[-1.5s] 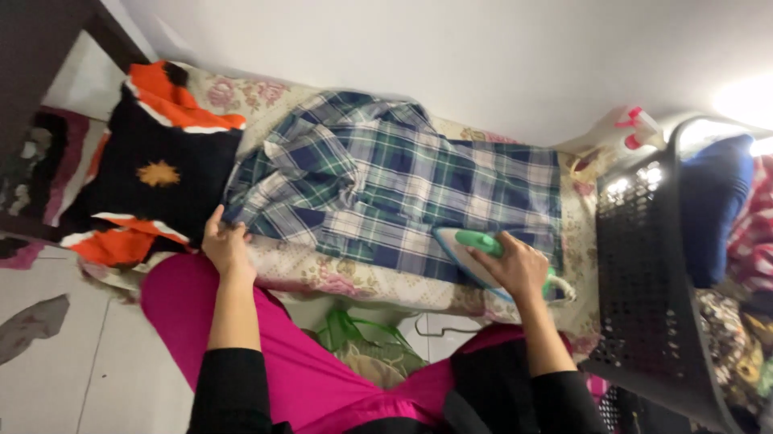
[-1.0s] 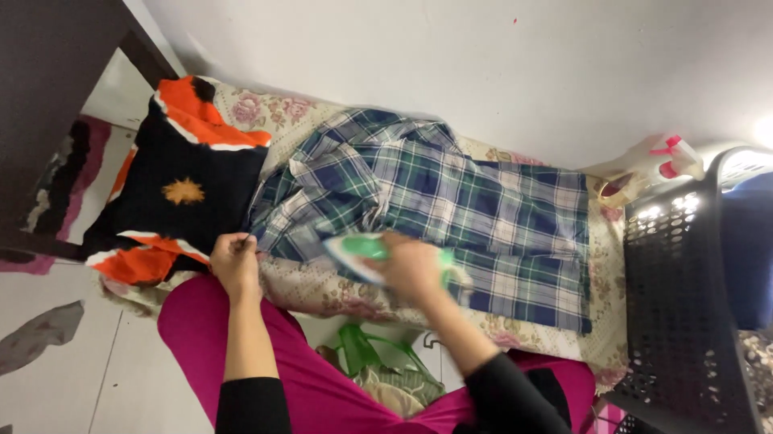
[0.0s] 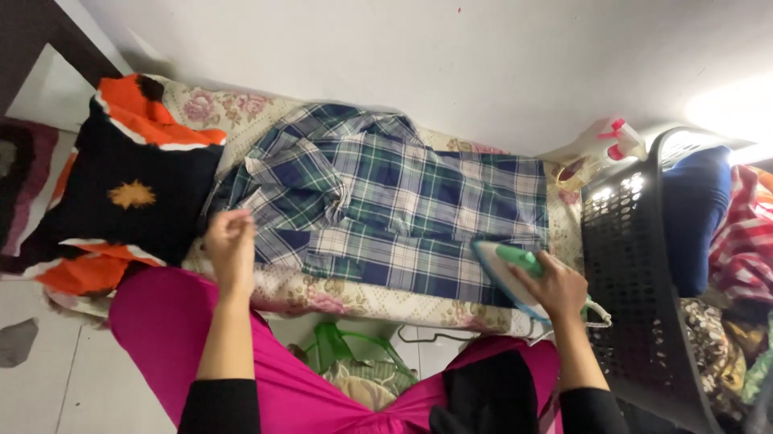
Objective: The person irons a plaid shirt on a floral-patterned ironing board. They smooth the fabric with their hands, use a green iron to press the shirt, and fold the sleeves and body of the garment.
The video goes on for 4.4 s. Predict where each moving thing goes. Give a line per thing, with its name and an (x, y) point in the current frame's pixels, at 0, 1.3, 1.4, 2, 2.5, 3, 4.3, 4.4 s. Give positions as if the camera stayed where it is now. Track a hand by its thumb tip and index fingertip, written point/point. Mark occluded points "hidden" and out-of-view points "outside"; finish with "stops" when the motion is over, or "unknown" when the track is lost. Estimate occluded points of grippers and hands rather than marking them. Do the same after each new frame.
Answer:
green and white iron: (522, 277) (537, 263) (537, 263) (537, 263) (537, 263) (537, 263) (380, 240) (380, 238)
blue-green plaid shirt: (386, 211) (360, 208) (363, 207) (368, 206) (373, 208) (371, 208) (376, 199) (378, 198)
left hand: (250, 219)/(250, 213) (245, 216)/(291, 207) (245, 211)/(289, 206) (298, 227)/(287, 226) (301, 241)/(292, 238) (299, 234)/(282, 230) (209, 192)/(194, 184) (216, 194)/(201, 185)
right hand: (512, 267)/(538, 264) (435, 268)/(425, 254) (430, 270)/(432, 262) (424, 262)/(420, 253) (413, 285)/(422, 239) (389, 266)/(391, 239) (359, 242)/(380, 228) (358, 241)/(380, 228)

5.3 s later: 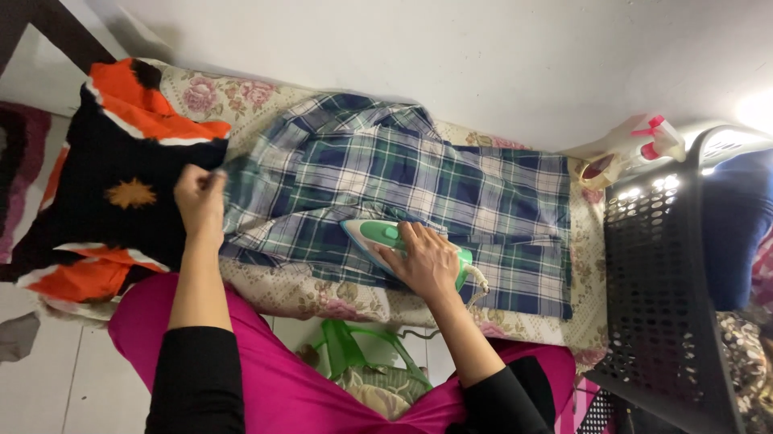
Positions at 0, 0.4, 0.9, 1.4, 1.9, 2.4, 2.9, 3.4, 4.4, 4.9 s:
green and white iron: (403, 251) (403, 248) (373, 249) (370, 243) (378, 247) (546, 284) (505, 281) (514, 272) (602, 285) (602, 285)
blue-green plaid shirt: (393, 199) (391, 198) (385, 202) (390, 194) (389, 195) (385, 202) (385, 202) (385, 202) (377, 210) (407, 209)
left hand: (224, 175)/(220, 180) (222, 176)/(220, 155) (199, 207)/(190, 204) (228, 243)/(221, 233) (207, 252)/(206, 244) (246, 246)/(237, 228) (401, 252)/(399, 223) (404, 251)/(402, 221) (304, 120)/(286, 114) (294, 103)/(293, 104)
right hand: (379, 249)/(402, 235) (377, 245)/(401, 233) (348, 258)/(364, 235) (358, 245)/(373, 219) (353, 236)/(373, 217) (529, 268)/(553, 257) (475, 271)/(496, 257) (487, 249)/(514, 242) (539, 191)/(567, 184) (611, 209)/(620, 198)

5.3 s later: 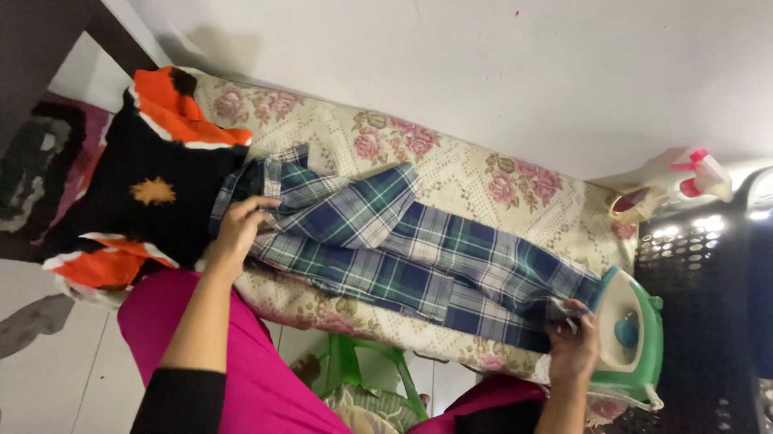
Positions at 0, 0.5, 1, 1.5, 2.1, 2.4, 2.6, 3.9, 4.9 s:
green and white iron: (628, 334) (628, 334) (628, 334) (628, 334) (626, 327) (575, 318) (465, 296) (535, 302) (441, 270)
blue-green plaid shirt: (399, 253) (398, 254) (385, 249) (392, 248) (401, 254) (391, 251) (387, 245) (378, 247) (379, 246)
left hand: (260, 218)/(278, 207) (272, 210)/(279, 186) (275, 218)/(280, 198) (315, 201)/(310, 195) (313, 258)/(327, 265) (284, 223)/(288, 207) (286, 222)/(289, 203) (281, 225)/(274, 201) (276, 224)/(268, 199)
right hand: (584, 322)/(575, 305) (571, 322)/(575, 319) (581, 287)/(583, 271) (493, 289)/(498, 263) (642, 314)/(663, 323) (571, 310)/(598, 305) (459, 290)/(481, 270) (527, 288)/(556, 288) (434, 247)/(468, 237)

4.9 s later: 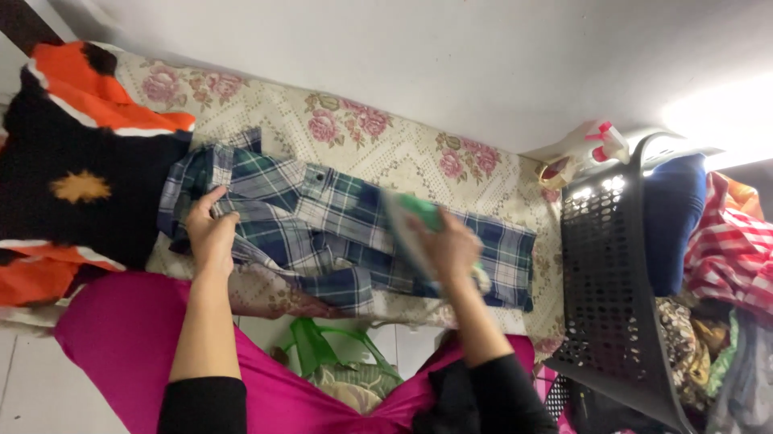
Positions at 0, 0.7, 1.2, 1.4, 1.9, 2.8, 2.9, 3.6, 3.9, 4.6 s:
green and white iron: (425, 239) (593, 286) (593, 286) (593, 286) (593, 286) (575, 268) (575, 270) (466, 287) (425, 274) (488, 282)
blue-green plaid shirt: (344, 229) (368, 239) (478, 72) (488, 92) (408, 219) (392, 228) (392, 231) (385, 224) (381, 213) (380, 227)
left hand: (238, 214)/(225, 189) (239, 210)/(234, 170) outside (206, 52)/outside (255, 279)/(255, 242) (239, 230)/(231, 207) (242, 236)/(249, 217) (232, 220)/(213, 194) (243, 232)/(257, 219) (243, 218)/(228, 205)
right hand: (404, 223)/(432, 211) (505, 266)/(494, 251) (736, 170)/(734, 160) (762, 221)/(768, 207) (549, 328)/(547, 316) (559, 258)/(579, 268) (564, 258)/(580, 272) (458, 285)/(478, 267) (412, 271)/(434, 261) (480, 276)/(504, 269)

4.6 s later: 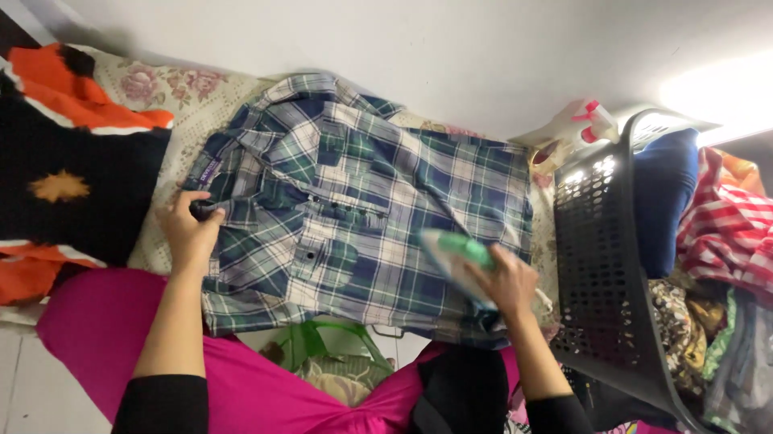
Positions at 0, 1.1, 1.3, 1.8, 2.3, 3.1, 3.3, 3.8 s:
green and white iron: (469, 268) (431, 272) (431, 272) (431, 272) (431, 272) (424, 265) (443, 288) (463, 254)
blue-green plaid shirt: (362, 217) (360, 211) (359, 211) (356, 209) (355, 217) (353, 209) (352, 212) (347, 201)
left hand: (221, 212)/(206, 198) (215, 215)/(217, 207) (214, 213)/(217, 204) (209, 209)/(184, 198) (188, 239)/(187, 253) (237, 165)/(227, 147) (246, 150)/(248, 136) (248, 154)/(236, 114)
right hand: (463, 262)/(488, 254) (533, 221)/(535, 217) (526, 212)/(539, 204) (524, 288)/(512, 302) (532, 302)/(527, 304) (414, 264)/(438, 260) (432, 284)/(458, 275) (456, 244)/(474, 228)

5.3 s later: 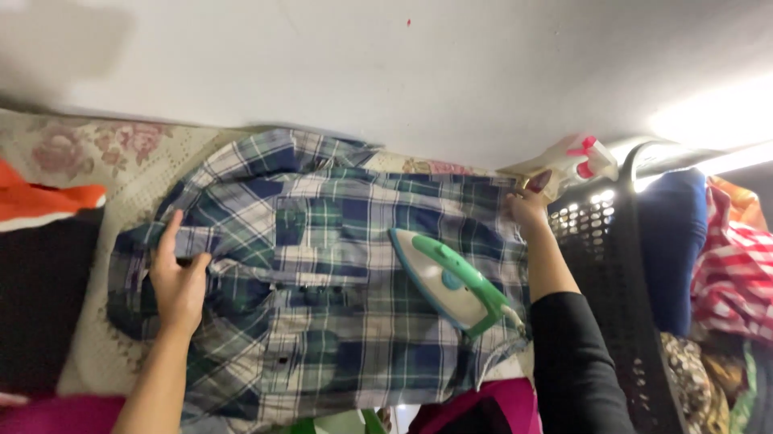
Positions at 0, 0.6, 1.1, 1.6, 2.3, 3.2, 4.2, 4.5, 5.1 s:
green and white iron: (449, 281) (449, 281) (440, 277) (459, 212) (477, 295) (393, 324) (330, 346) (306, 331) (494, 314)
left hand: (209, 253)/(181, 207) (201, 251)/(187, 210) (204, 258)/(192, 220) (207, 252)/(188, 214) (178, 288)/(168, 261) (202, 285)/(193, 284) (150, 379)/(173, 345) (143, 365)/(143, 322) (147, 347)/(145, 311)
right hand: (507, 192)/(513, 186) (503, 174)/(522, 166) (420, 268)/(444, 255) (441, 184)/(470, 182) (460, 302)/(489, 294) (362, 364)/(386, 335) (289, 412)/(315, 378) (260, 383)/(292, 348) (477, 318)/(504, 314)

